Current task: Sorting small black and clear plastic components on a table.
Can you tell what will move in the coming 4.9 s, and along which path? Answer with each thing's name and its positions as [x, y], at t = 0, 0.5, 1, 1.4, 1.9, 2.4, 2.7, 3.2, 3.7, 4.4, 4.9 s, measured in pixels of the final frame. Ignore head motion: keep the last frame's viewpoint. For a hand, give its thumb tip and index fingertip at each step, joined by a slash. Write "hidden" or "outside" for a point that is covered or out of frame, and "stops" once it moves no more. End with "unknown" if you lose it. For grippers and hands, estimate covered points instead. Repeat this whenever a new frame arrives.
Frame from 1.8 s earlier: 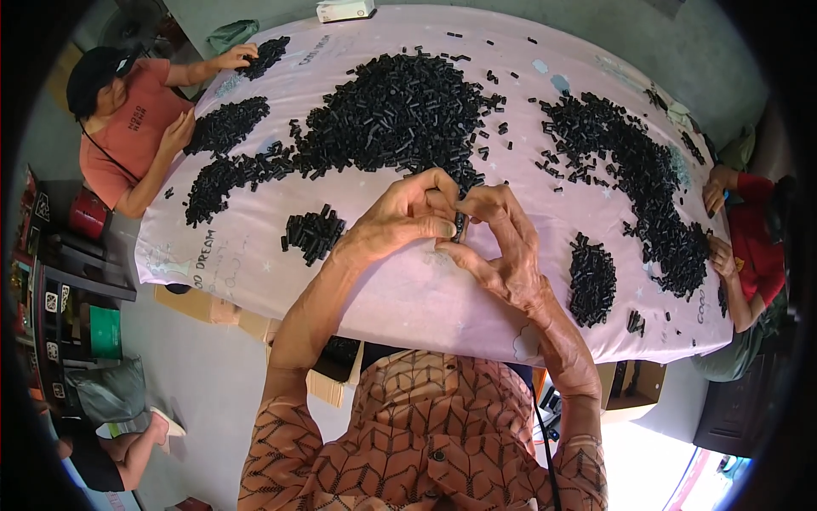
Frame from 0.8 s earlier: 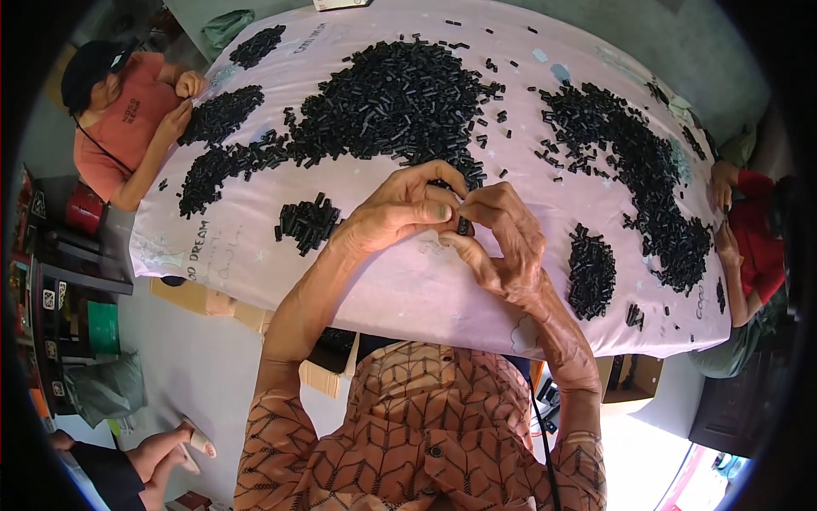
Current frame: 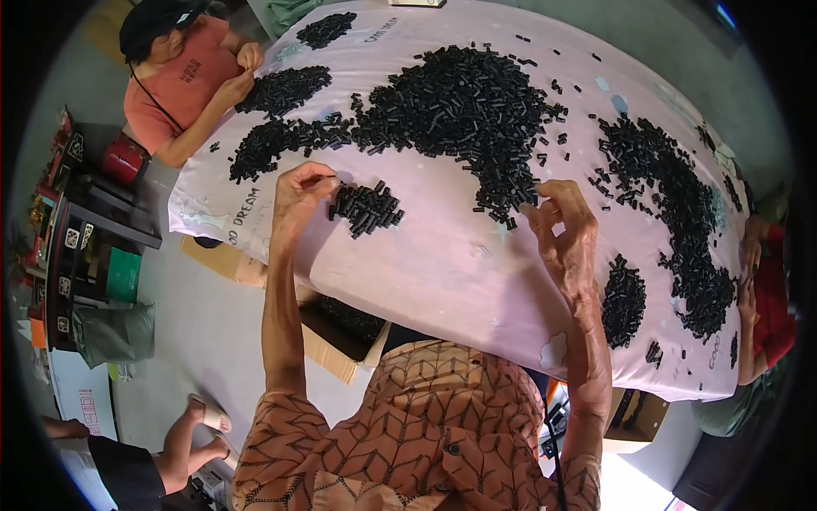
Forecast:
small black plastic component: hidden hidden hidden hidden hidden [496, 179] [497, 194] [484, 178] [496, 197] [504, 213] [519, 204]
left hand: [332, 182]/[335, 177] [384, 186]/[387, 182] [473, 177]/[482, 176] [501, 199]/[498, 195] [500, 201]/[496, 196] [492, 183]/[501, 177] [498, 197]/[507, 187] [486, 186]/[497, 174] [490, 201]/[502, 194] [500, 215]/[507, 202] [506, 213]/[512, 199]
right hand: [528, 208]/[543, 190] [546, 224]/[540, 219] [516, 234]/[515, 221] [542, 207]/[539, 203] [521, 225]/[522, 224] [557, 205]/[550, 202] [535, 221]/[527, 216] [490, 251]/[495, 247] [507, 238]/[504, 232] [523, 212]/[519, 204] [539, 204]/[535, 197]

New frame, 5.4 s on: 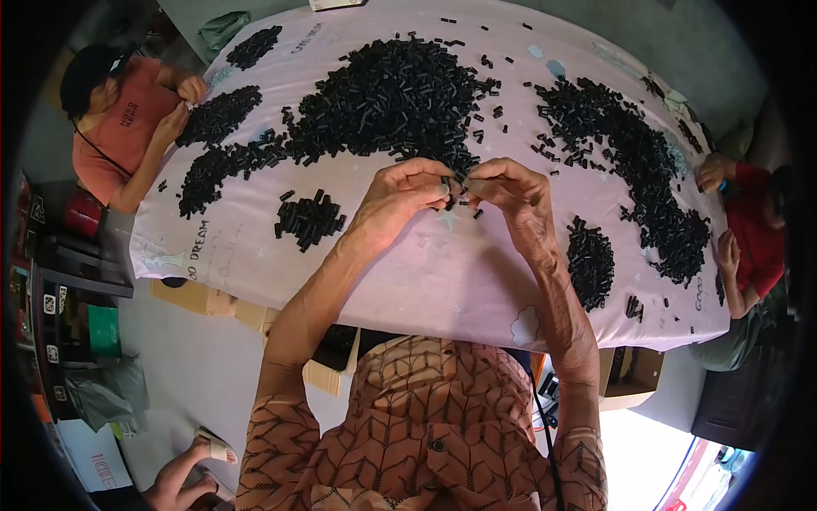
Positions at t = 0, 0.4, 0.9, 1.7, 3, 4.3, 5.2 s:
small black plastic component: [448, 183] [454, 188] [460, 185] [438, 162] [453, 177] [450, 184] [457, 186]
left hand: [441, 189]/[450, 175] [435, 188]/[442, 177] [439, 187]/[444, 182] [421, 162]/[433, 157] [435, 182]/[442, 168] [439, 185]/[450, 176] [446, 197]/[451, 180]
right hand: [477, 185]/[473, 179] [471, 191]/[469, 184] [471, 196]/[468, 186] [488, 220]/[480, 216] [474, 189]/[479, 175] [476, 191]/[468, 185] [479, 184]/[473, 187]

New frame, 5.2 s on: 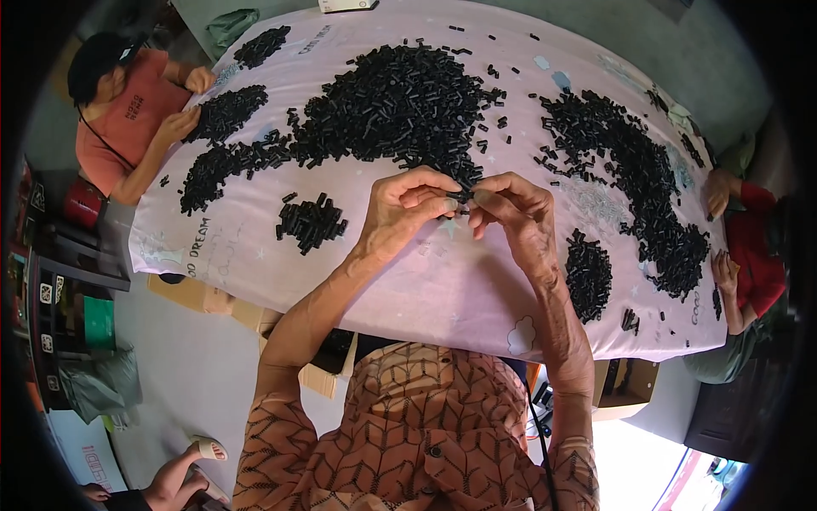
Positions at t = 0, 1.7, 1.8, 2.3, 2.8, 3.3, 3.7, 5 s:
small black plastic component: [461, 195] [460, 208] [458, 204] [453, 209] [450, 213] [450, 227] [448, 235] [316, 186]
left hand: [449, 206]/[455, 189] [449, 209]/[451, 203] [445, 206]/[449, 199] [441, 214]/[450, 195] [441, 221]/[452, 196] [443, 235]/[445, 196] [441, 239]/[447, 197] [321, 194]/[321, 185]
right hand: [483, 194]/[476, 197] [475, 209]/[469, 211] [471, 206]/[465, 207] [462, 225]/[466, 222] [454, 239]/[456, 227] [445, 248]/[456, 204] [439, 260]/[447, 212] [459, 213]/[480, 177]

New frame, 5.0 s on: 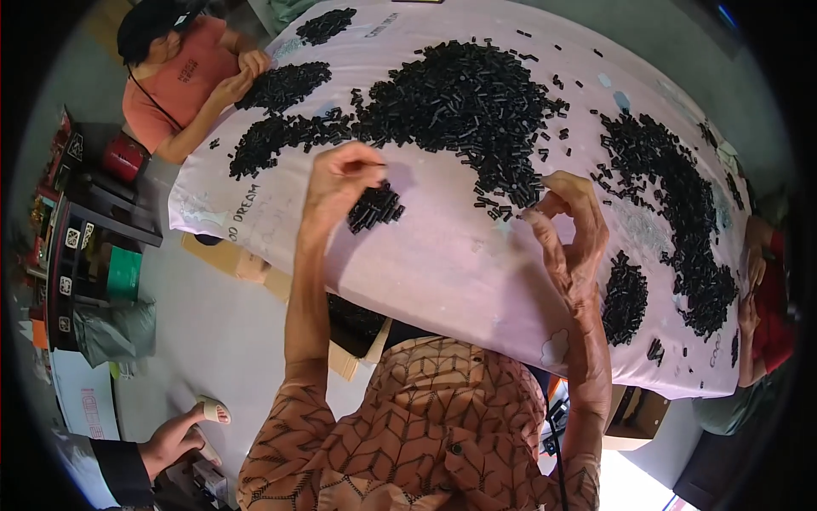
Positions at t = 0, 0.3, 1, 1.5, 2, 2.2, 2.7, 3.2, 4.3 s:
small black plastic component: hidden hidden hidden [510, 193] [512, 186] [522, 184] [531, 201] [530, 197] [502, 167]
left hand: [385, 175]/[387, 166] [359, 168]/[363, 166] [489, 197]/[497, 197] [503, 195]/[511, 189] [506, 189]/[520, 180] [508, 193]/[519, 179] [519, 203]/[525, 192] [518, 196]/[523, 186] [496, 164]/[506, 164]
right hand: [524, 216]/[548, 184] [542, 200]/[553, 186] [575, 206]/[566, 205] [530, 236]/[523, 234] [517, 250]/[511, 250] [545, 219]/[537, 210] [549, 202]/[549, 200] [544, 206]/[541, 194] [531, 220]/[529, 214]

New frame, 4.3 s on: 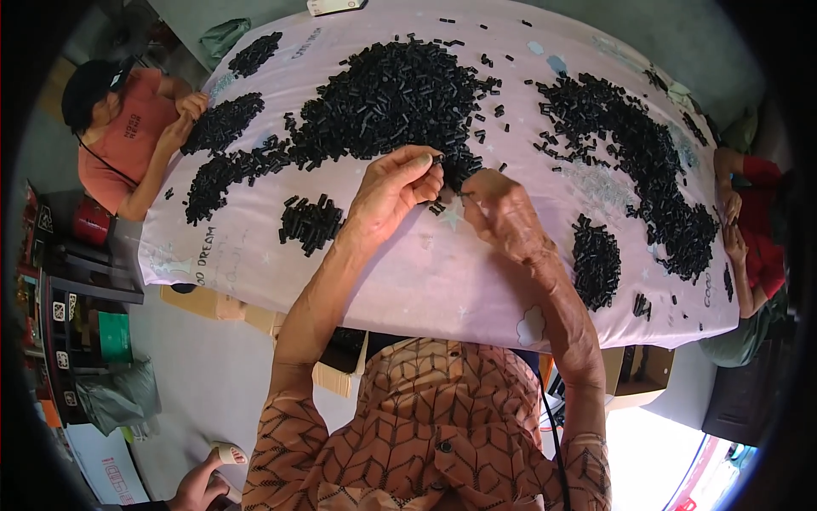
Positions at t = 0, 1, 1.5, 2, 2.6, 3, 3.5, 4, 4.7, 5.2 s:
small black plastic component: [438, 158] [459, 178] [473, 179] [473, 183] [471, 188] [469, 201] [470, 198] [466, 201] [461, 205] [466, 212]
left hand: [431, 157]/[442, 155] [454, 184]/[461, 169] [459, 188]/[467, 172] [457, 193]/[467, 176] [459, 197]/[469, 181] [454, 196]/[468, 189] [457, 197]/[469, 188] [451, 199]/[462, 181] [454, 212]/[465, 186] [456, 219]/[456, 189]
right hand: [481, 205]/[477, 199] [485, 192]/[484, 179] [495, 183]/[489, 180] [486, 194]/[489, 185] [486, 200]/[485, 195] [486, 209]/[483, 206] [484, 207]/[481, 203] [474, 221]/[477, 211] [459, 233]/[475, 218] [452, 237]/[472, 190]

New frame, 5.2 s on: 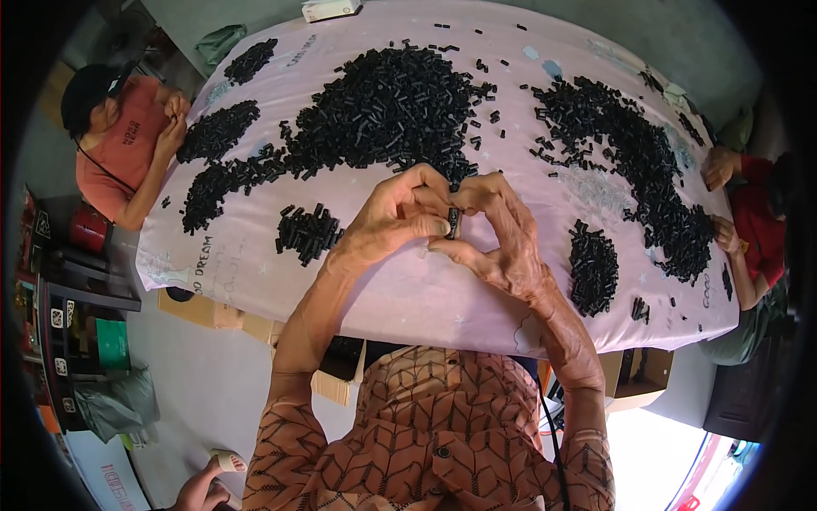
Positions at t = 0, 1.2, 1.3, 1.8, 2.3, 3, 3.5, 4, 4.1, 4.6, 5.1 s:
small black plastic component: [453, 222] [460, 234] [456, 230] [275, 210] hidden hidden hidden hidden hidden hidden hidden
small black plastic component: hidden hidden hidden hidden hidden hidden hidden [462, 197] [469, 196] [452, 194] [423, 162]
left hand: [443, 229]/[442, 200] [443, 226]/[456, 197] [441, 229]/[452, 197] [275, 215]/[277, 201] [282, 210]/[286, 205] [421, 215]/[426, 216] [427, 207]/[433, 206] [431, 206]/[435, 205] [431, 204]/[436, 201] [445, 200]/[457, 186] [416, 171]/[415, 160]
right hand: [440, 247]/[458, 200] [441, 251]/[461, 220] [439, 250]/[457, 217] [460, 208]/[475, 176] [491, 185]/[493, 176] [492, 211]/[485, 213] [542, 171]/[536, 174] [476, 202]/[470, 193] [475, 204]/[468, 193] [464, 197]/[461, 205] [439, 242]/[432, 238]

